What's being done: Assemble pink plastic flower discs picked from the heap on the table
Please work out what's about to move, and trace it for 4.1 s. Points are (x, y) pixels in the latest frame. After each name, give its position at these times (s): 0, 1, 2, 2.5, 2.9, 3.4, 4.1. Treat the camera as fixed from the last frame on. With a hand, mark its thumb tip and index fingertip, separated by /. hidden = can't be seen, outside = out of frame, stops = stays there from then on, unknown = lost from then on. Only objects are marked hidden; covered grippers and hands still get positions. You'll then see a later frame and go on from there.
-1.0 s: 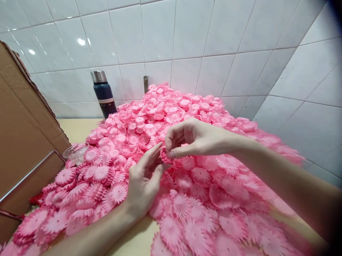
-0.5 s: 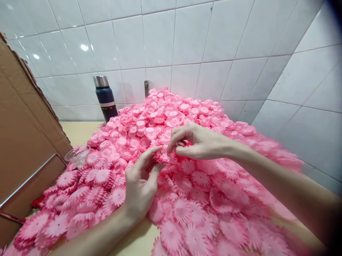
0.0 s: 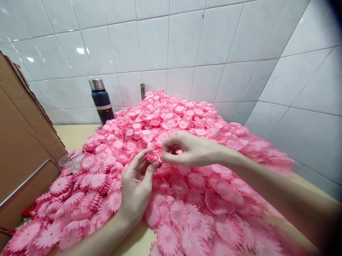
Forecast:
stack of pink flower discs: (156, 156) (159, 160) (161, 163) (161, 163) (159, 159) (159, 160) (161, 162)
left hand: (156, 161)/(151, 148) (163, 167)/(157, 150) (165, 171)/(161, 153) (164, 170)/(160, 152) (160, 167)/(155, 151) (163, 168)/(157, 152) (167, 169)/(158, 154)
right hand: (165, 159)/(179, 160) (167, 167)/(169, 167) (165, 169)/(165, 169) (165, 165)/(166, 160) (172, 154)/(171, 157) (163, 161)/(167, 155) (176, 127)/(176, 119)

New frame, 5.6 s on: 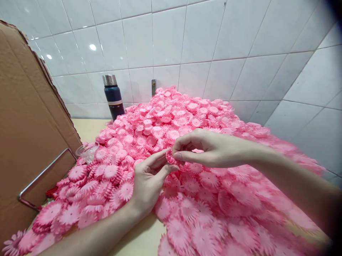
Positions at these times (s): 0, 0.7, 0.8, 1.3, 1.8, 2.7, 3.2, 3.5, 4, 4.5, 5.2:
right hand: (177, 159)/(181, 166) (183, 145)/(191, 149) (185, 141)/(193, 144) (182, 148)/(180, 148) (179, 160)/(177, 158) (186, 150)/(180, 157) (185, 144)/(188, 144) (185, 135)/(187, 132) (183, 162)/(182, 161) (183, 163)/(182, 161) (189, 151)/(186, 153)

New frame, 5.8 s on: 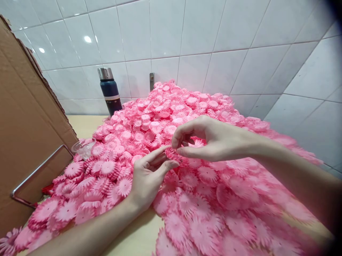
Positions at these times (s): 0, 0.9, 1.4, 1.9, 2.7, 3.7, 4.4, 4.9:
single pink flower disc: hidden hidden hidden hidden hidden hidden (176, 142) (193, 98)
right hand: (186, 152)/(177, 155) (184, 146)/(183, 149) (187, 146)/(178, 152) (176, 151)/(182, 154) (184, 136)/(184, 135) (190, 145)/(181, 153) (186, 150)/(185, 150) (197, 104)/(195, 98)

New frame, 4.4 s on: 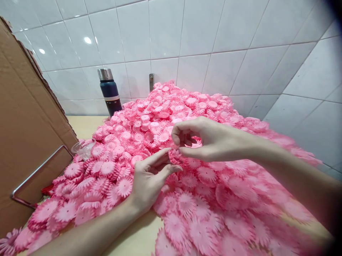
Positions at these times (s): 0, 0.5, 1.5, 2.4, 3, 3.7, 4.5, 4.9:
single pink flower disc: (175, 143) (192, 99) hidden hidden hidden hidden hidden hidden
right hand: (185, 151)/(184, 151) (196, 105)/(194, 99) (183, 154)/(183, 157) (182, 148)/(184, 147) (176, 144)/(173, 143) (180, 156)/(172, 157) (185, 154)/(178, 158) (186, 149)/(177, 155)

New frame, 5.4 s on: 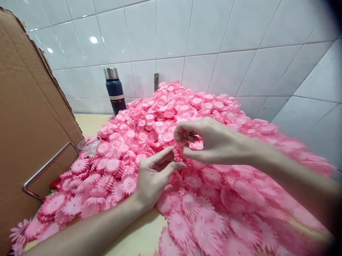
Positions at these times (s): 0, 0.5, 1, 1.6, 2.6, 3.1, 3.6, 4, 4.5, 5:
right hand: (185, 150)/(183, 149) (187, 151)/(183, 154) (182, 157)/(187, 153) (184, 152)/(185, 156) (192, 127)/(197, 124) (192, 142)/(193, 142) (189, 151)/(189, 149) (189, 156)/(189, 156) (194, 151)/(185, 158) (186, 158)/(181, 155)

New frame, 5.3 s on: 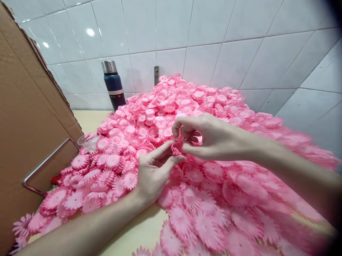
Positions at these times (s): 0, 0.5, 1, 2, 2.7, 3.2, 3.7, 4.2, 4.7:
stack of pink flower discs: (178, 148) (174, 143) (178, 137) (162, 143) (167, 142) (180, 154) (199, 169) (203, 167) (203, 167)
single pink flower disc: hidden hidden (181, 133) (173, 140) hidden hidden hidden hidden hidden
left hand: (183, 157)/(178, 138) (174, 151)/(173, 136) (180, 155)/(172, 133) (168, 142)/(161, 134) (178, 147)/(164, 135) (192, 166)/(182, 146) (202, 183)/(201, 160) (199, 180)/(201, 158) (201, 183)/(201, 158)
right hand: (183, 148)/(178, 143) (182, 139)/(177, 137) (179, 138)/(178, 135) (173, 146)/(171, 137) (201, 101)/(202, 100) (189, 160)/(184, 158) (204, 177)/(202, 166) (208, 177)/(216, 168) (207, 174)/(219, 169)

